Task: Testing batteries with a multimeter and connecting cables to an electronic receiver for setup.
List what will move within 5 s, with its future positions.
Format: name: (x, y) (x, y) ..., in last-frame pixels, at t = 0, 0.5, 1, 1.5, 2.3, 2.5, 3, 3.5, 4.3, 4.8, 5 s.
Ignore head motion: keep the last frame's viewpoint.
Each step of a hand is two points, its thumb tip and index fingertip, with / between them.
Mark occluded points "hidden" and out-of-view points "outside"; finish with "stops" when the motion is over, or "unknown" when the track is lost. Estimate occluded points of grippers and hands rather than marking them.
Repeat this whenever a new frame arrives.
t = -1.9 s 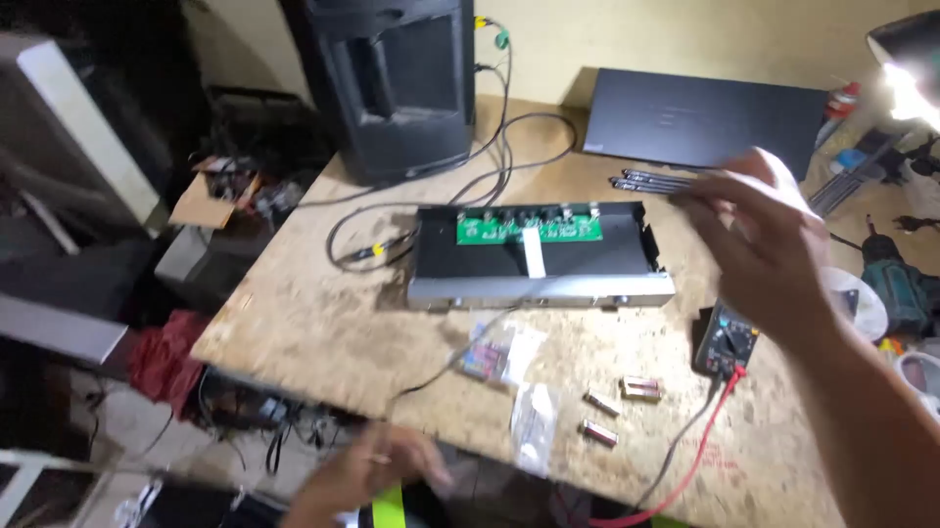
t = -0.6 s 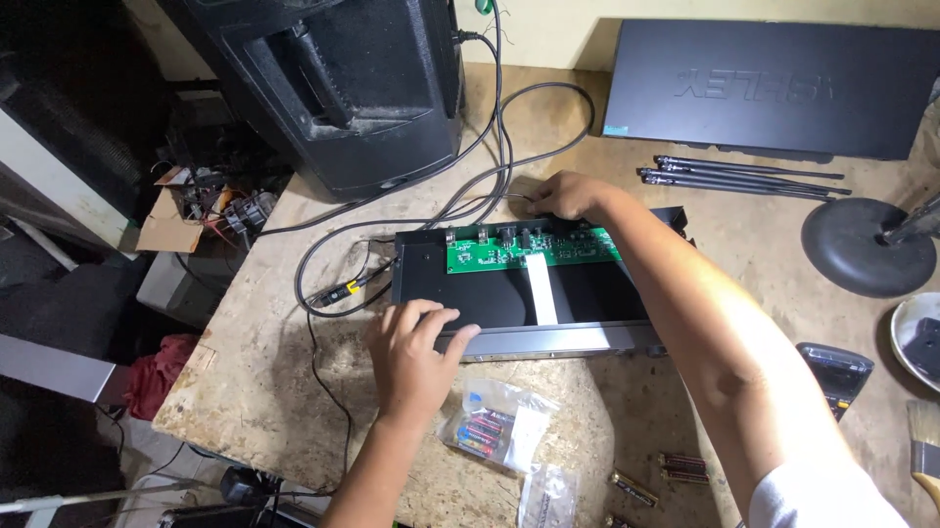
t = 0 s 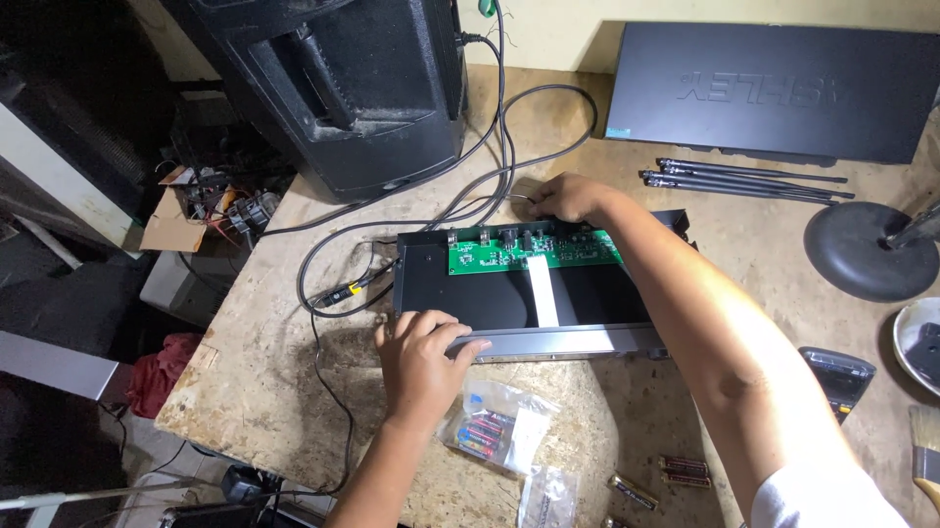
thin black power cable: (314, 337) (316, 340) (315, 337) (319, 362) stops
clear plastic bag of batteries: (496, 427) (496, 427) (496, 427) (496, 427) (505, 426) (509, 423) (512, 433) (530, 433) (530, 433) (534, 429) (535, 424)
black and green AA battery: (634, 491) (634, 491) (634, 491) (634, 491) (634, 491) (634, 491) (634, 491) (634, 491) (634, 491) (626, 480) (640, 464)
black digital multimeter: (836, 381) (836, 381) (836, 381) (836, 381) (836, 381) (836, 381) (836, 381) (836, 381) (871, 409) (877, 426) (877, 426)
left hand: (481, 343)/(468, 334) (491, 358)/(469, 346) (489, 358)/(469, 348) (429, 373)/(406, 358) (490, 424)/(462, 390) (487, 414)/(472, 399) (486, 425)/(475, 414) (411, 383)/(396, 361) (424, 411)/(395, 398) (569, 473)/(541, 419) (548, 449)/(528, 411)
right hand: (527, 209)/(534, 206) (532, 216)/(542, 213) (529, 216)/(544, 213) (573, 199)/(579, 180) (730, 519)/(731, 505) (728, 521)/(725, 510) (738, 516)/(737, 510) (741, 508)/(741, 500) (822, 421)/outside outside/(599, 495) (642, 511)/(635, 489)

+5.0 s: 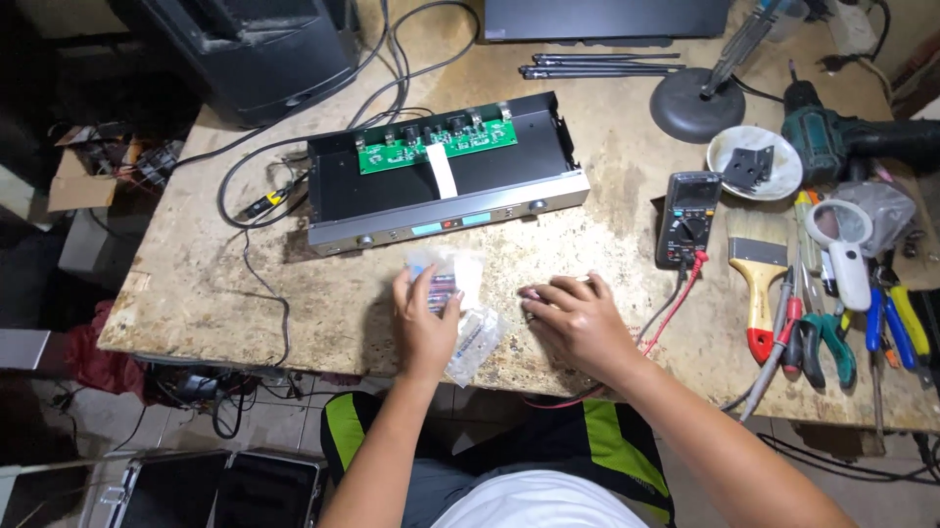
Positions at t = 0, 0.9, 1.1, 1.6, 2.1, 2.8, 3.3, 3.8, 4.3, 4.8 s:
clear plastic bag of batteries: (445, 282) (531, 264) (580, 232) (625, 217) (623, 208) stops
small clear plastic bag: (474, 343) (533, 300) (580, 284) (632, 263) (623, 259) stops
black and green AA battery: (530, 295) hidden hidden hidden hidden (509, 295) stops
left hand: (458, 299)/(437, 270) (499, 250)/(513, 233) (550, 223)/(565, 208) (606, 228)/(619, 196) (339, 257)/(324, 223) (334, 255)/(327, 229) (333, 252)/(325, 227) (333, 252)/(324, 227) (336, 252)/(314, 222) (328, 252)/(312, 223)
right hand: (531, 323)/(525, 309) (565, 347)/(562, 324) (567, 360)/(565, 338) (544, 342)/(555, 352) (505, 317)/(499, 296) (511, 327)/(511, 300) (532, 305)/(537, 279) (566, 279)/(556, 267) (590, 291)/(589, 277) (584, 317)/(578, 309)

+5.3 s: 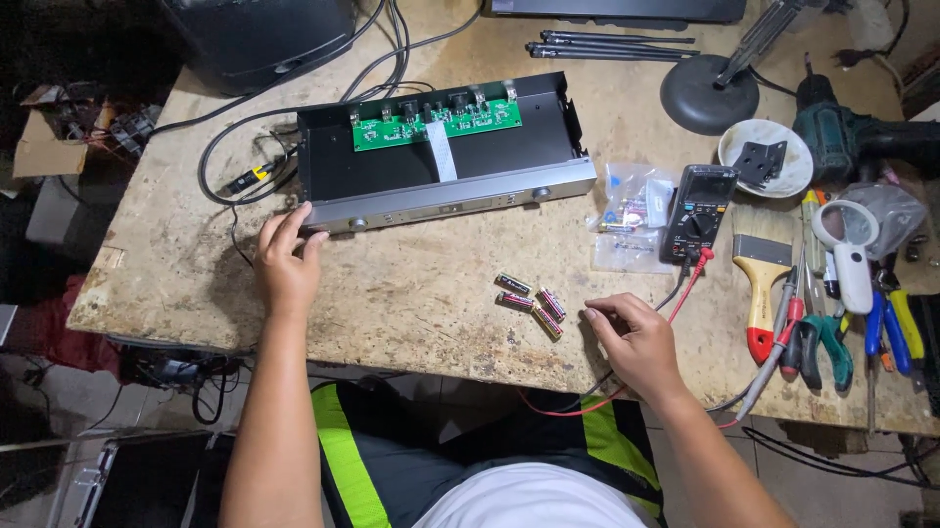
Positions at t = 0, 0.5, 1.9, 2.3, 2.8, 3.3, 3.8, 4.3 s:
grey test probe with red lead: (770, 359) (770, 359) (797, 293) (778, 291) (771, 207) (760, 212) (874, 292) (803, 305)
left hand: (322, 234)/(306, 205) (322, 236)/(306, 207) (504, 326)/(502, 311) (526, 315)/(519, 303) (522, 319)/(523, 306) (521, 317)/(521, 305) (520, 317)/(523, 301) (514, 315)/(518, 299)
right hand: (590, 312)/(584, 304) (693, 311)/(691, 304) (780, 302)/(798, 306) (766, 312)/(785, 297) (733, 214)/(746, 196) (722, 213)/(731, 195) (840, 304)/(841, 318) (781, 310)/(783, 336)

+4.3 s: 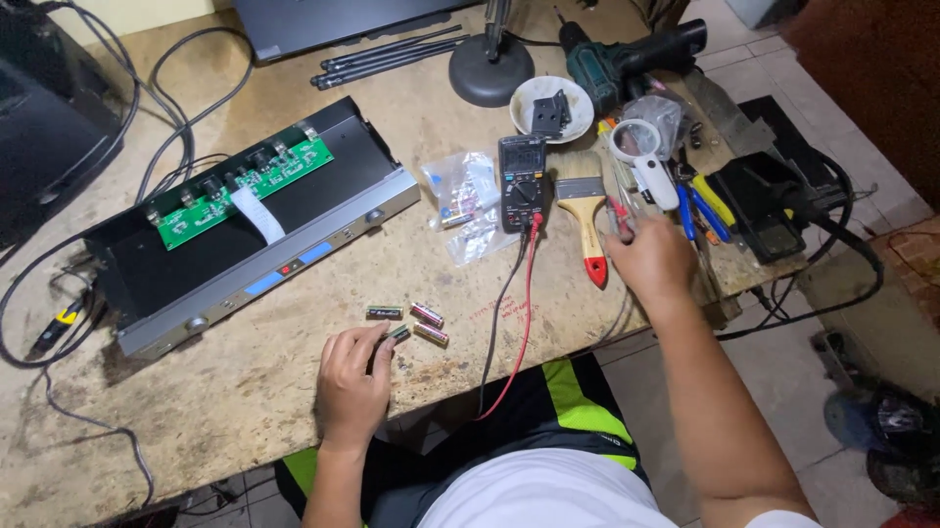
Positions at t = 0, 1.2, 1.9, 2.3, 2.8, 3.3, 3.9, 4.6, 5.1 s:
black and red AA battery: (395, 334) (368, 341) stops
red and gold AA battery: (427, 314) (427, 314) (432, 295) (439, 280) stops
grey test probe with red lead: (623, 223) (481, 343) (484, 329) (453, 278) (446, 270) (445, 264) (485, 240) (475, 232) (459, 223)
grey test probe with black lead: hidden (379, 380) (406, 415) (414, 411) (424, 411) (425, 409) (426, 397) (437, 339) (444, 341)
left hand: (389, 343)/(386, 326) (400, 346)/(395, 345) (423, 378)/(415, 374) (432, 375)/(422, 370) (437, 378)/(427, 372) (436, 378)/(426, 351) (439, 366)/(432, 343) (455, 314)/(445, 311) (460, 319)/(451, 292)
right hand: (613, 233)/(625, 254) (475, 342)/(467, 323) (458, 316)/(443, 291) (421, 290)/(423, 304) (421, 293)/(427, 305) (419, 290)/(430, 315) (455, 255)/(455, 269) (444, 248)/(441, 261) (440, 245)/(443, 258)

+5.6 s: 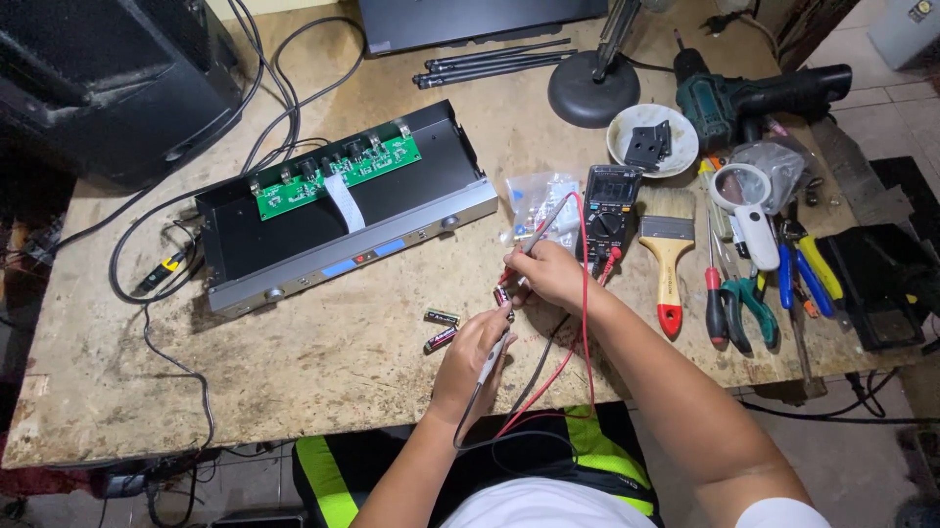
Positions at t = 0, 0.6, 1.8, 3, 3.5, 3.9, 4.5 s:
black and green AA battery: (441, 317) (441, 317) (424, 357) (428, 344) stops
red and gold AA battery: (502, 301) (495, 305) hidden hidden hidden hidden (460, 306)
grey test probe with red lead: (535, 239) (536, 243) (464, 275) (420, 278) (420, 278) (429, 266) (479, 309)
grey test probe with black lead: (492, 356) (429, 394) (393, 415) (417, 413) (418, 412) (414, 414) (414, 397)
left hand: (514, 341)/(509, 306) (457, 354)/(451, 348) (425, 387)/(416, 387) (438, 390)/(430, 377) (439, 390)/(431, 376) (439, 390)/(429, 371) (438, 375)/(430, 348)
right hand: (507, 260)/(506, 272) (506, 255)/(503, 266) (431, 300)/(434, 306) (402, 307)/(425, 315) (402, 307)/(424, 318) (405, 292)/(417, 304) (462, 322)/(468, 300)

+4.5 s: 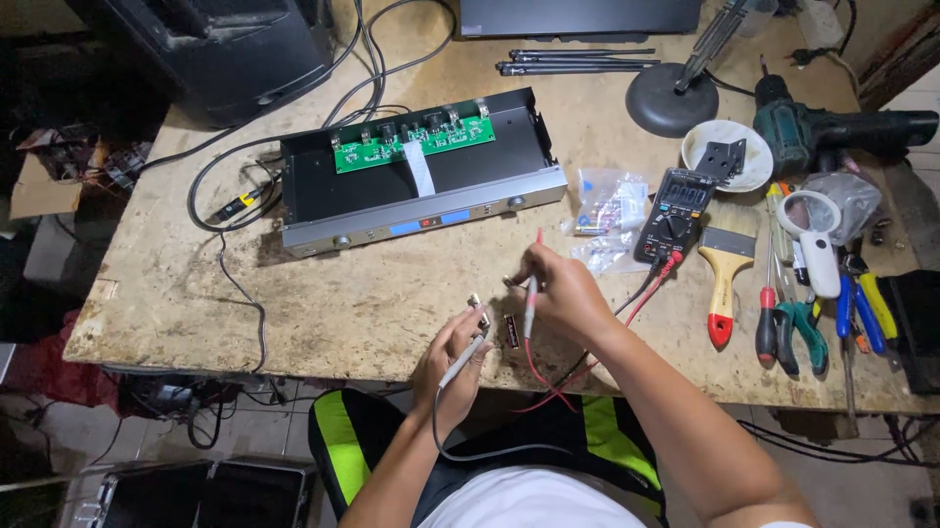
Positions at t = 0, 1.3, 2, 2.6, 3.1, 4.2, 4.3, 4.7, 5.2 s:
black and green AA battery: (479, 311) (561, 331) stops
red and gold AA battery: (513, 283) (539, 288) (539, 288) (539, 288) (539, 288) (539, 289) (537, 289) (536, 292) (531, 284)
grey test probe with red lead: (532, 289) (630, 317) (600, 268) (600, 267) (598, 267) (576, 290) (564, 289) (573, 274) (551, 282)
grey test probe with black lead: (463, 358) (524, 370) (532, 388) (534, 388) (532, 389) (481, 388) (468, 379) (452, 357) (458, 361)
left hand: (489, 341)/(483, 315) (566, 360)/(556, 349) (569, 371)/(567, 339) (566, 374)/(567, 338) (565, 371)/(566, 337) (512, 351)/(514, 331) (491, 336)/(491, 319) (458, 321)/(463, 304) (479, 326)/(470, 321)
right hand: (513, 299)/(522, 279) (597, 299)/(577, 289) (573, 281)/(568, 294) (565, 285)/(560, 310) (564, 287)/(573, 313) (539, 290)/(550, 278) (532, 295)/(542, 272) (541, 284)/(545, 265) (528, 288)/(532, 267)

